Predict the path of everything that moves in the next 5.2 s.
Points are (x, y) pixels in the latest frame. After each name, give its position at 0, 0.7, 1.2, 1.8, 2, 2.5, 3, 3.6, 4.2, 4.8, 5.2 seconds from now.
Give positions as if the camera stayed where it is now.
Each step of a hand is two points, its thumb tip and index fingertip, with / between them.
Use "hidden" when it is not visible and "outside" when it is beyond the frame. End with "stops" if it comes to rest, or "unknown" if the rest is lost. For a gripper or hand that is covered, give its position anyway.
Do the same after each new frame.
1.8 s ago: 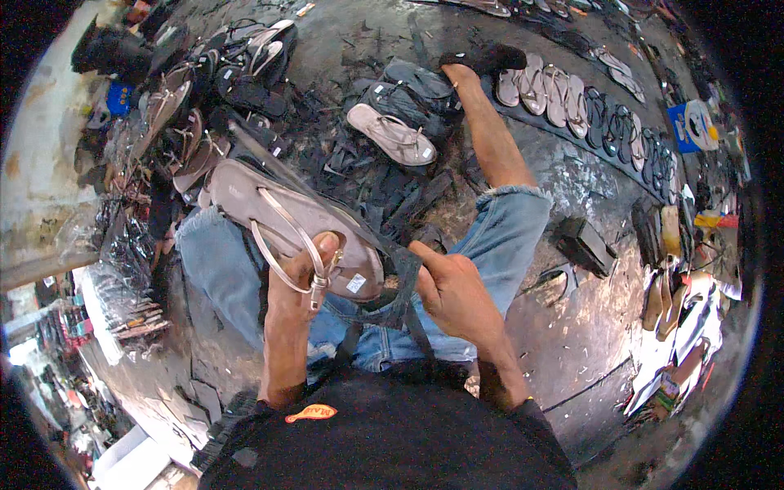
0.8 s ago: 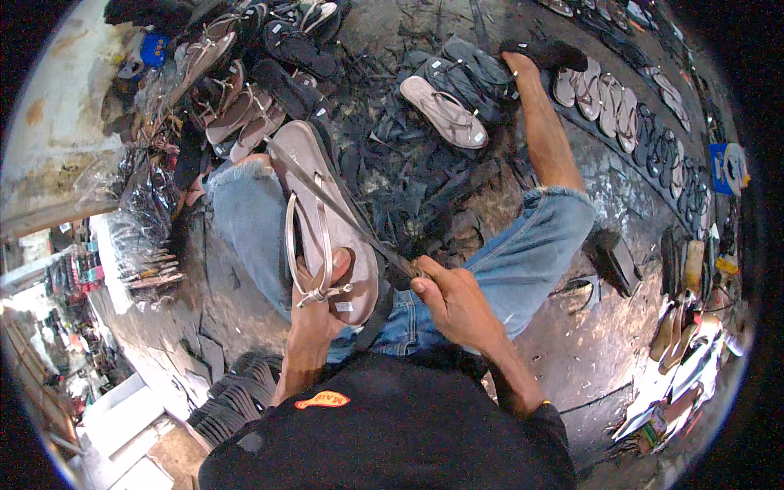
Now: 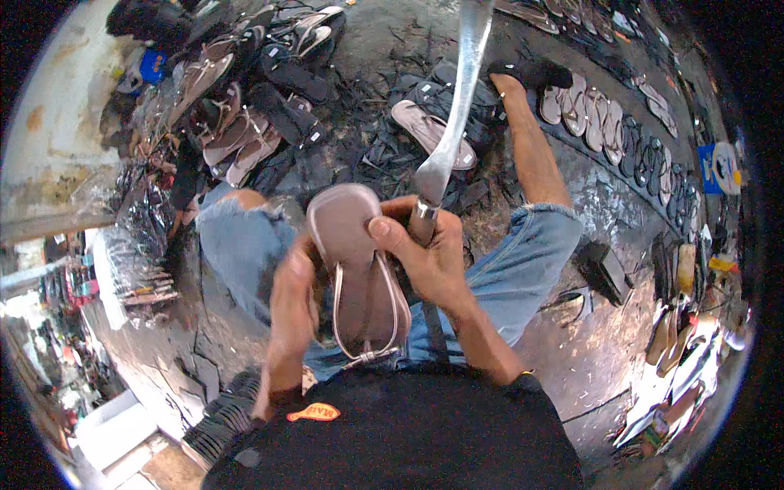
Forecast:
long knife with wooden handle: (445, 153) (383, 271) (551, 191) (419, 239) (413, 246) (592, 260) (611, 254) (425, 193) (433, 193) (456, 149) (491, 79)
pink thong sandal: (360, 272) (343, 325) (309, 173) (334, 212) (343, 221) (226, 69) hidden hidden hidden hidden hidden
pink thong sandal: (429, 132) (429, 132) (429, 132) (429, 132) (429, 132) (429, 132) (435, 131) (360, 145) (356, 139) (349, 158) (400, 198)
black thong sandal: (441, 103) (441, 103) (441, 103) (441, 103) (441, 103) (441, 103) (441, 103) (403, 136) (411, 145) (428, 175) (428, 175)
black thong sandal: (477, 91) (477, 91) (477, 91) (477, 91) (477, 91) (477, 91) (477, 91) (433, 110) (438, 119) (454, 153) (454, 153)
left hand: (316, 251)/(338, 234) (341, 268)/(344, 254) (335, 195)/(333, 173) (381, 243)/(377, 217) (390, 270)/(379, 234) (231, 116)/(243, 107) (465, 155)/(417, 162) (384, 165)/(383, 175) (383, 170)/(385, 177) (365, 200)/(365, 201) (414, 280)/(371, 220)
right hand: (373, 224)/(376, 214) (426, 307)/(434, 300) (525, 242)/(504, 226) (464, 293)/(468, 281) (462, 288)/(469, 287) (595, 254)/(565, 251) (606, 271)/(578, 263) (440, 230)/(448, 235) (429, 199)/(441, 198) (382, 156)/(390, 153) (438, 132)/(438, 125)

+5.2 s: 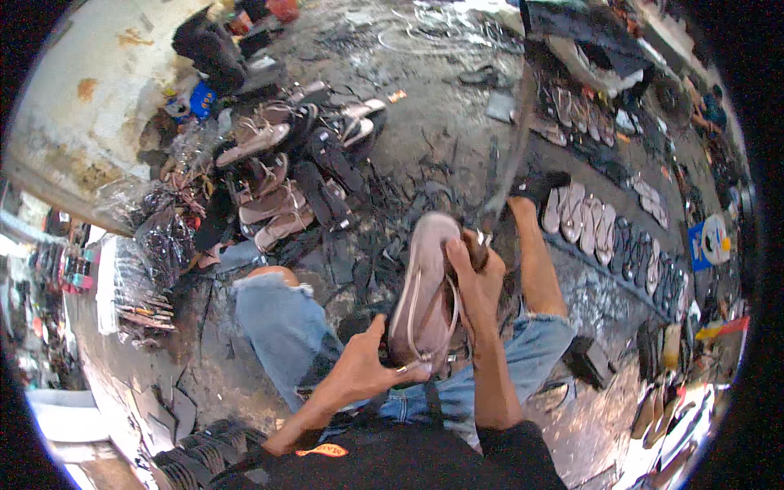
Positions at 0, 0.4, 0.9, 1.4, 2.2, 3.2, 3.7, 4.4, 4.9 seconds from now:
long knife with wooden handle: (496, 200) (507, 246) (409, 376) (391, 284) (436, 348) (387, 338) (354, 225) (404, 367) (386, 341)
pink thong sandal: (426, 294) (349, 372) (347, 380) (375, 363) (383, 283) (352, 298) (343, 293) (371, 382) (367, 372)
left hand: (417, 360)/(385, 307) (348, 298)/(361, 298) (351, 324)/(365, 324) (381, 325)/(380, 315) (370, 278)/(383, 267) (340, 313)/(352, 311) (328, 324)/(344, 327) (343, 317)/(357, 311) (364, 339)/(361, 332)
right hand: (450, 242)/(451, 235) (465, 313)/(467, 297) (431, 419)/(439, 415) (413, 284)/(418, 302) (447, 390)/(452, 385) (402, 363)/(411, 364) (380, 249)/(388, 250) (439, 409)/(440, 398) (425, 374)/(433, 371)

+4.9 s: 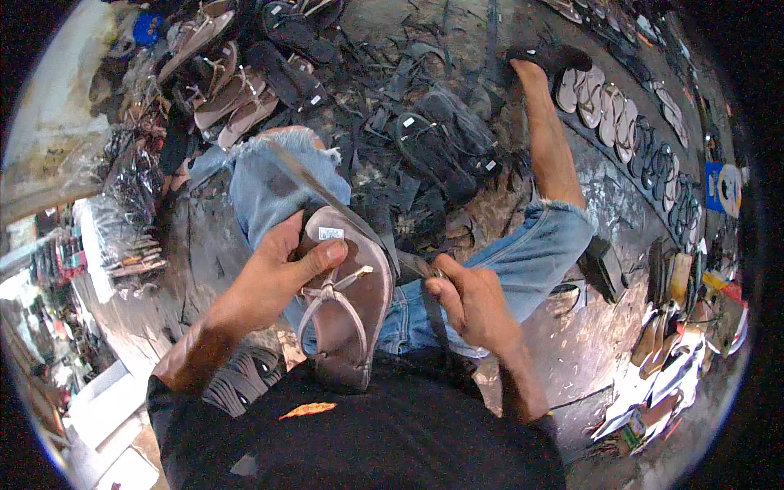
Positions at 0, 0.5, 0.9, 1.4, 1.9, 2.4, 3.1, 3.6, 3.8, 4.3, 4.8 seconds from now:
long knife with wooden handle: (377, 239) (517, 108) (433, 268) (369, 208) (662, 274) (552, 170) (443, 170) (443, 163) (438, 165) (442, 155) (449, 137)
pink thong sandal: (347, 298) (237, 61) (327, 182) (325, 205) hidden hidden hidden hidden hidden hidden hidden
black thong sandal: (434, 156) (434, 156) (434, 156) (434, 156) (434, 156) (433, 132) (390, 120) (395, 124) (389, 123) (397, 115) (376, 159)
black thong sandal: (463, 131) (463, 131) (463, 131) (463, 131) (463, 131) (465, 124) (430, 103) (435, 105) (428, 102) (436, 96) (460, 134)
left hand: (342, 245)/(341, 232) (290, 189)/(295, 157) (359, 219)/(359, 192) (366, 288)/(351, 248) (433, 173)/(414, 164) (470, 158)/(415, 176) (387, 121)/(397, 137) (404, 121)/(410, 143) (397, 122)/(406, 145) (402, 115)/(411, 137) (368, 177)/(379, 187)
right hand: (429, 282)/(438, 276) (516, 154)/(492, 154) (461, 336)/(461, 328) (412, 245)/(418, 239) (653, 287)/(634, 270) (541, 203)/(512, 206) (452, 207)/(460, 223) (447, 177)/(461, 193) (436, 167)/(447, 176) (430, 141)/(433, 136) (397, 121)/(406, 132)

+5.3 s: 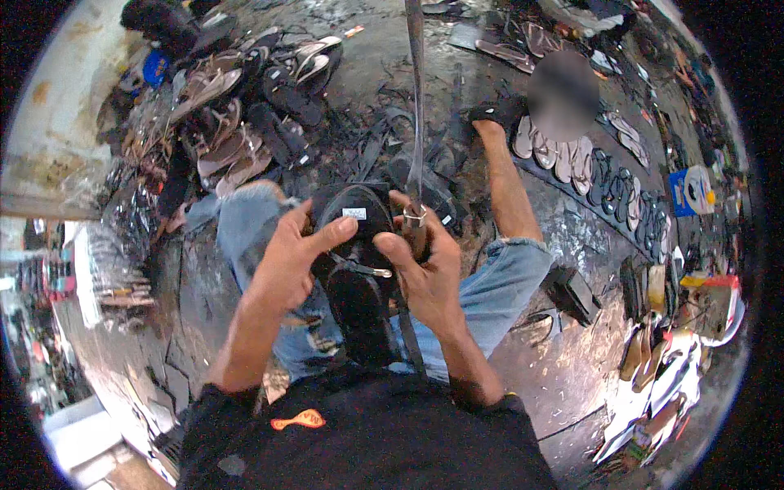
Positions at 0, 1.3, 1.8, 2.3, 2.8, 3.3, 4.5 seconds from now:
long knife with wooden handle: (416, 153) (484, 171) (414, 262) (356, 223) (341, 230) (424, 177) (438, 172)
black thong sandal: (359, 276) (293, 140) (383, 169) (342, 214) (322, 223) (358, 200) (362, 208)
left hand: (341, 214)/(344, 202) (279, 168)/(286, 152) (358, 213)/(358, 202) (351, 288)/(347, 266) (336, 290)/(346, 290) (359, 326)/(353, 279) (313, 223)/(308, 201)
right hand: (391, 230)/(398, 207) (481, 207)/(463, 216) (432, 316)/(442, 317) (389, 272)/(397, 271) (375, 273)/(376, 268) (374, 242)/(378, 232) (443, 180)/(430, 199)

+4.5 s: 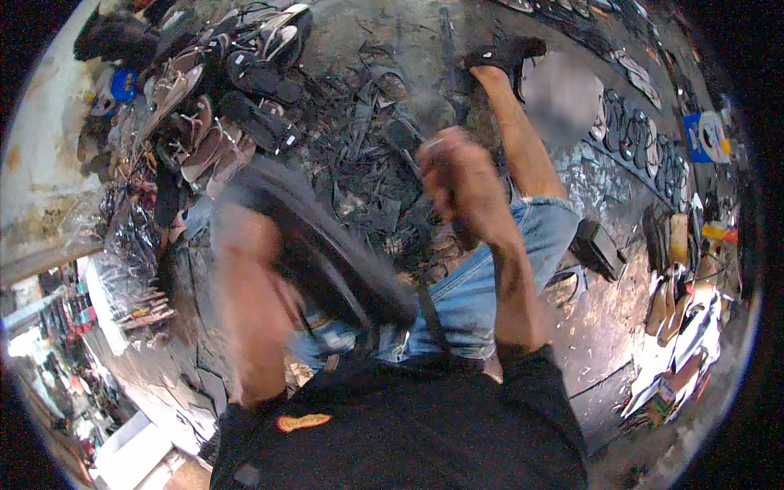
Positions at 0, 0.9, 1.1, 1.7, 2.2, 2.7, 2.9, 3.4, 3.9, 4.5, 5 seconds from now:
long knife with wooden handle: (429, 137) (388, 249) (347, 248) (632, 258) (562, 195) (495, 163) (488, 174) (403, 314) (348, 253) (474, 294) (378, 242)
black thong sandal: (321, 251) (305, 231) (299, 233) hidden hidden hidden hidden hidden hidden hidden hidden
black thong sandal: (408, 142) (408, 142) (408, 142) (408, 142) (449, 172) (408, 254) (402, 286) (334, 350) (337, 323) (314, 190) (319, 230)
left hand: (290, 232)/(281, 202) (353, 270)/(347, 247) (346, 285)/(336, 255) (429, 169)/(445, 125) (438, 162)/(439, 143) (387, 276)/(383, 248) (326, 210)/(314, 182) (309, 275)/(312, 259) (340, 278)/(329, 256) (318, 220)/(324, 202) (356, 282)/(345, 269)
right hand: (437, 148)/(424, 170) (447, 289)/(459, 284) (407, 281)/(416, 280) (627, 263)/(605, 255) (528, 193)/(530, 179) (423, 218)/(435, 194) (414, 232)/(428, 209) (449, 369)/(453, 363) (394, 276)/(400, 269) (475, 303)/(461, 283) (429, 294)/(442, 287)

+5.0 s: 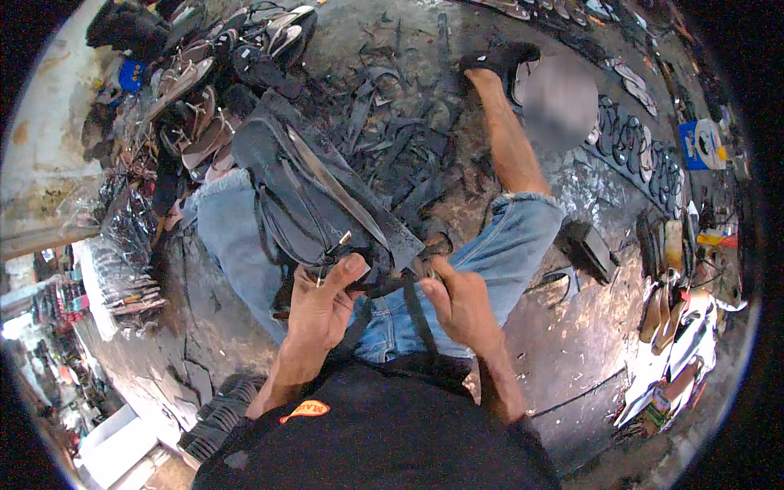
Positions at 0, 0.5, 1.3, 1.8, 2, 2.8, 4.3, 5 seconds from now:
long knife with wooden handle: (371, 228) (341, 209) (307, 116) (436, 97) (394, 138) (347, 224) (342, 226) (336, 218)
black thong sandal: (312, 202) (315, 203) (316, 229) (365, 219) (323, 260) (317, 305) (304, 213) (297, 207)
left hand: (346, 262)/(337, 249) (346, 275)/(331, 249) (347, 317)/(329, 293) (359, 280)/(349, 237) (303, 201)/(319, 193) (321, 248)/(324, 236) (345, 261)/(338, 230) (301, 236)/(318, 241)
right hand: (419, 281)/(433, 277) (385, 248)/(390, 237) (345, 154)/(354, 148) (369, 160)/(375, 162) (372, 221)/(377, 206) (377, 235)/(391, 237) (398, 267)/(406, 266) (375, 263)/(392, 262)

